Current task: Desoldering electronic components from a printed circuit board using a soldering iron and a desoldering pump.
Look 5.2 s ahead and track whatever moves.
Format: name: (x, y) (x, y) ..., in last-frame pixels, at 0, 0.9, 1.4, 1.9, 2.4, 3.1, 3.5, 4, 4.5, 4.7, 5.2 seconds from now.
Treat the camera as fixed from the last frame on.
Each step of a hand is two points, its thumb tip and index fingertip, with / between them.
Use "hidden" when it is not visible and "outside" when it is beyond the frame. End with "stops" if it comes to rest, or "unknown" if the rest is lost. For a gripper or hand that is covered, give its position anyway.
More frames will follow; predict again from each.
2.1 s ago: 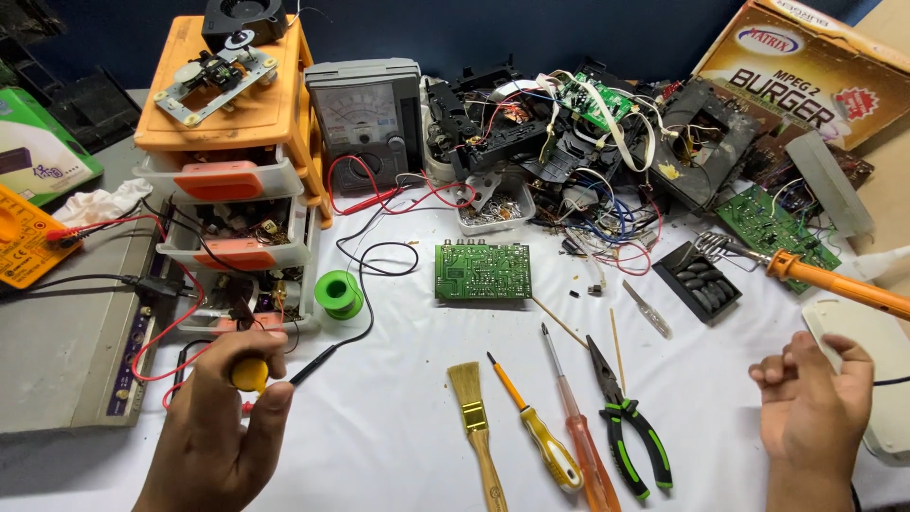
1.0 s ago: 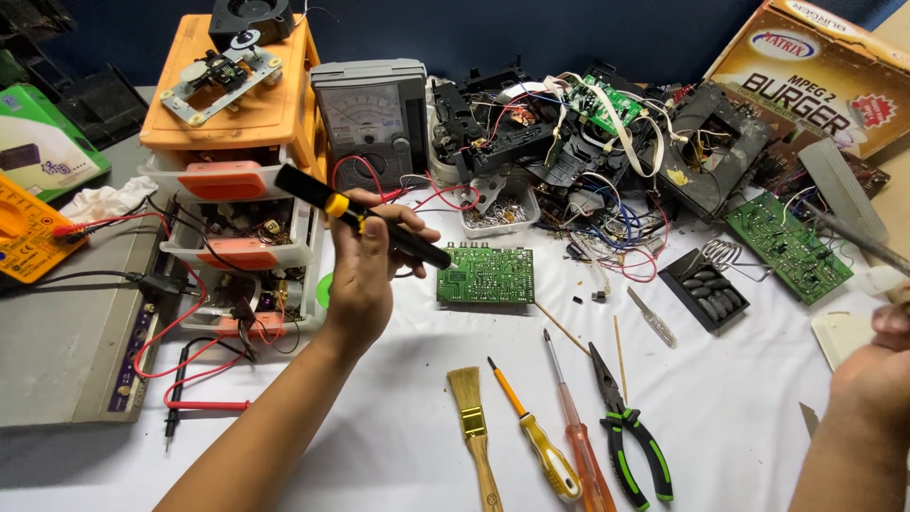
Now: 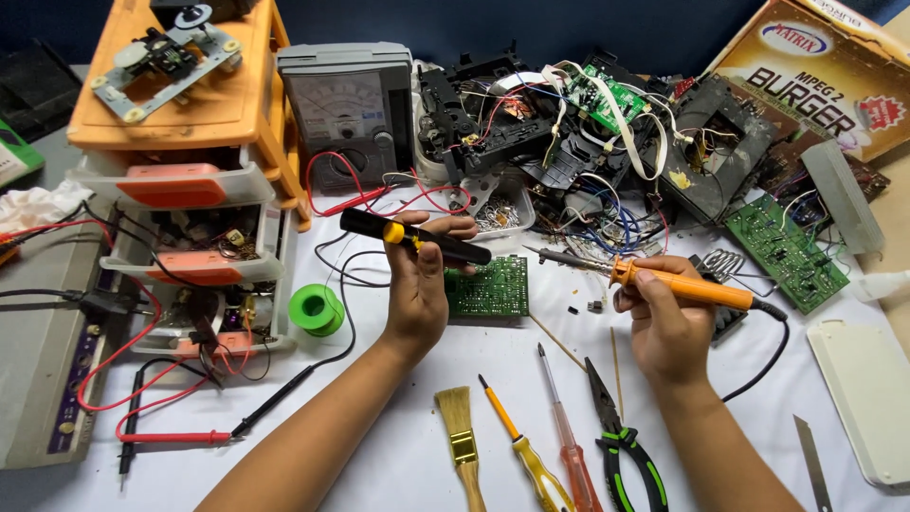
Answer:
black and yellow desoldering pump: (415, 238) (354, 197) (435, 270) (424, 239) (398, 226) (408, 268) (417, 266) stops
orange soldering iron: (657, 279) (650, 292) (662, 289) (653, 288) (615, 284) (613, 298) (611, 299) (605, 296) stops
left hand: (420, 247)/(429, 223) (390, 228)/(384, 197) (426, 328)/(415, 282) (429, 294)/(415, 253) (399, 237)/(408, 188) (419, 285)/(424, 248) (427, 279)/(435, 254) (444, 277)/(445, 252) (447, 276)/(446, 253) (445, 276)/(444, 252) (440, 273)/(441, 250)
right hand: (639, 272)/(636, 264) (636, 283)/(634, 276) (653, 285)/(650, 277) (644, 280)/(639, 273) (611, 279)/(601, 269) (604, 291)/(597, 284) (600, 295)/(594, 287) (597, 292)/(591, 284) stops

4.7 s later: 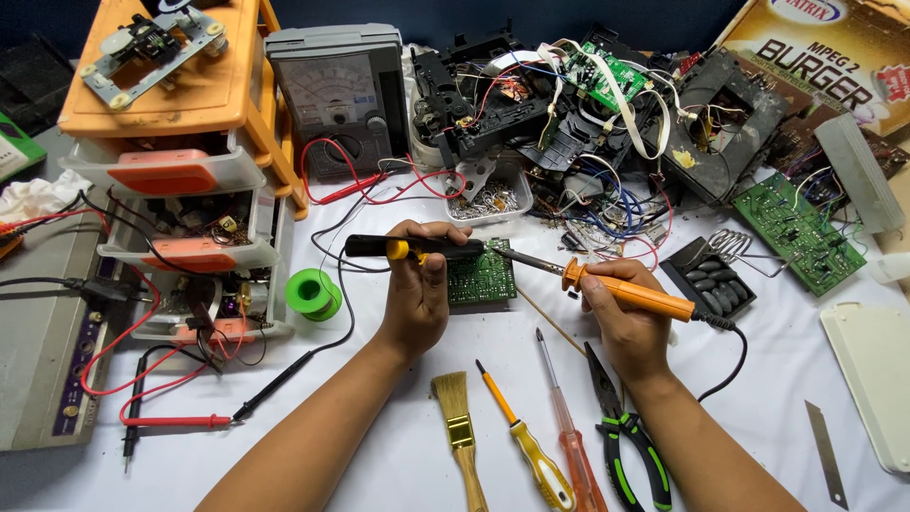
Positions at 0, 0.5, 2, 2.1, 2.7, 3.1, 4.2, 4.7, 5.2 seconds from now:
black and yellow desoldering pump: (414, 247) (411, 246) (345, 200) (359, 204) (430, 136) (433, 132) (413, 248) (387, 239) (417, 251)
left hand: (436, 260)/(436, 237) (431, 257)/(433, 235) (370, 212)/(371, 184) (339, 225)/(389, 203) (374, 106)/(446, 151) (416, 119)/(452, 136) (412, 256)/(426, 231) (388, 249)/(402, 223) (433, 268)/(438, 234)

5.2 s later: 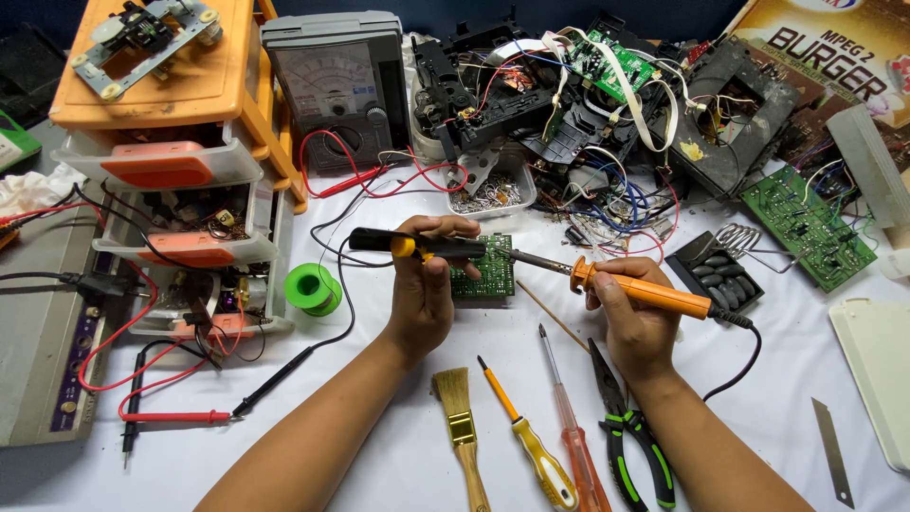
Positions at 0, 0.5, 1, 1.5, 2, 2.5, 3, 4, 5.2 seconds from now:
black and yellow desoldering pump: (417, 245) (416, 241) (413, 242) (409, 244) (409, 240) (411, 242) (409, 243) (415, 242) (436, 144)
left hand: (433, 262)/(438, 226) (429, 261)/(433, 211) (423, 261)/(430, 210) (420, 260)/(424, 211) (422, 259)/(426, 216) (425, 260)/(430, 223) (419, 257)/(425, 219) (432, 261)/(437, 225) (352, 116)/(453, 144)

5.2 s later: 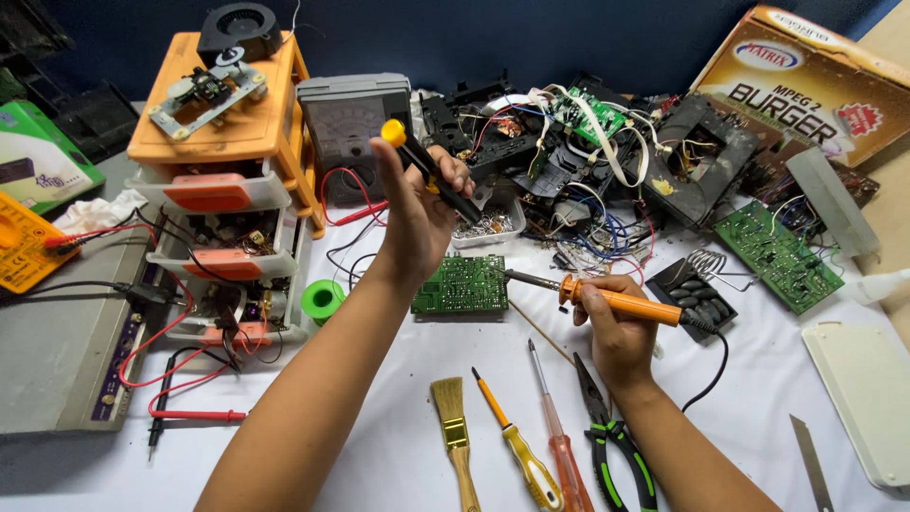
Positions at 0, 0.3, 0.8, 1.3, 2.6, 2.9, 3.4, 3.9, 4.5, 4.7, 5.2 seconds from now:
black and yellow desoldering pump: (434, 175) (452, 177) (456, 171) (417, 172) (390, 250) (397, 249) (409, 251) (415, 256) (408, 253) (389, 225) (436, 164)
left hand: (368, 152)/(449, 175) (402, 139)/(461, 177) (448, 156)/(471, 175) (423, 183)/(436, 164) (393, 262)/(407, 233) (406, 261)/(416, 236) (421, 266)/(432, 241) (429, 270)/(438, 247) (422, 266)/(430, 242) (407, 236)/(397, 193) (365, 139)/(446, 170)

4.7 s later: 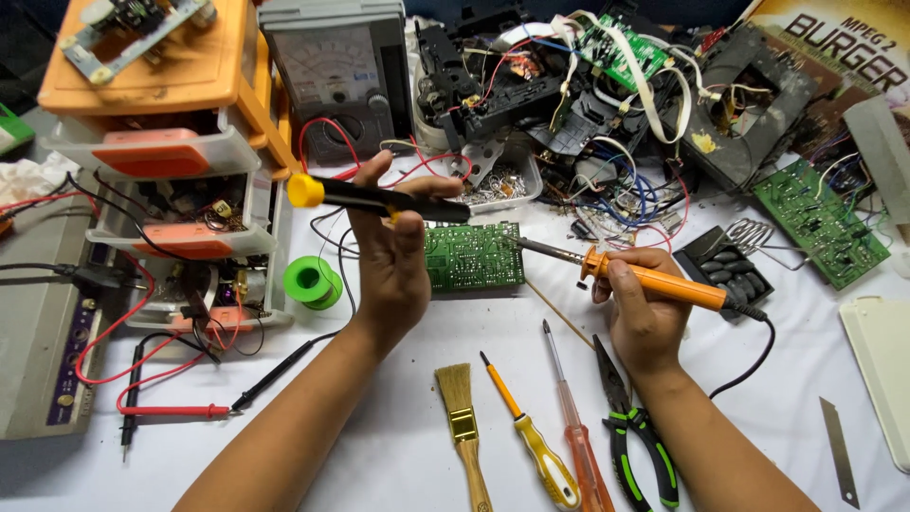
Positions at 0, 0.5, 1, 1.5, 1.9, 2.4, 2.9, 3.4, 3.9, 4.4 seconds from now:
black and yellow desoldering pump: (384, 202) (444, 119) (450, 123) (443, 116) (427, 192) (426, 216) (436, 219) (444, 221) (447, 223) (438, 223)
left hand: (407, 217)/(392, 159) (347, 85)/(456, 128) (436, 100)/(469, 123) (462, 140)/(464, 93) (426, 210)/(435, 158) (432, 239)/(443, 187) (441, 243)/(454, 196) (453, 246)/(464, 205) (457, 246)/(469, 209) (447, 248)/(460, 211)

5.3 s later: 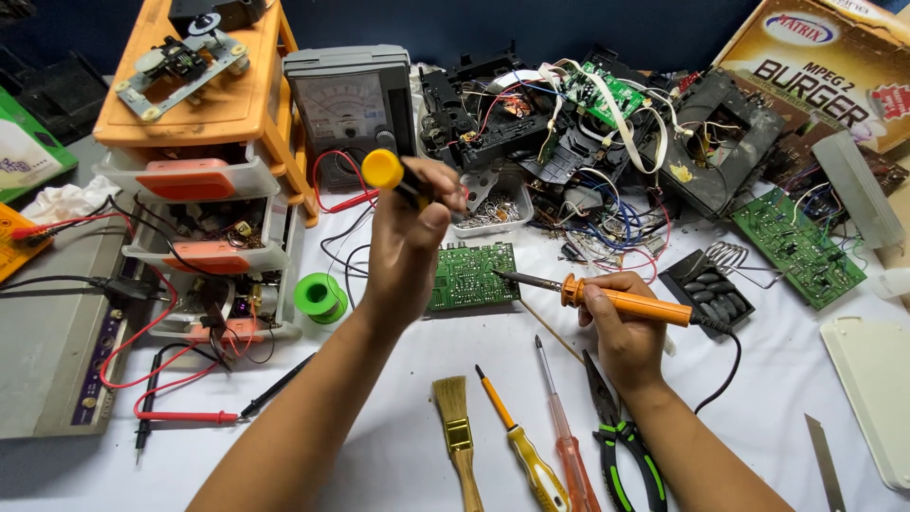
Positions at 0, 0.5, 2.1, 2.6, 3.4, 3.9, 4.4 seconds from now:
black and yellow desoldering pump: (405, 182) (431, 157) (360, 261) (271, 385) (277, 384) (277, 389) (324, 410)
orange soldering iron: (600, 297) (605, 301) (643, 298) (761, 296) outside (859, 289) (849, 298)
left hand: (433, 204)/(446, 173) (376, 130)/(447, 164) (371, 275)/(382, 243) (304, 400)/(312, 363) (302, 400)/(305, 364) (297, 405)/(304, 371) (355, 422)/(358, 381)
right hand: (593, 289)/(587, 285) (593, 288)/(586, 287) (631, 282)/(622, 281) unknown

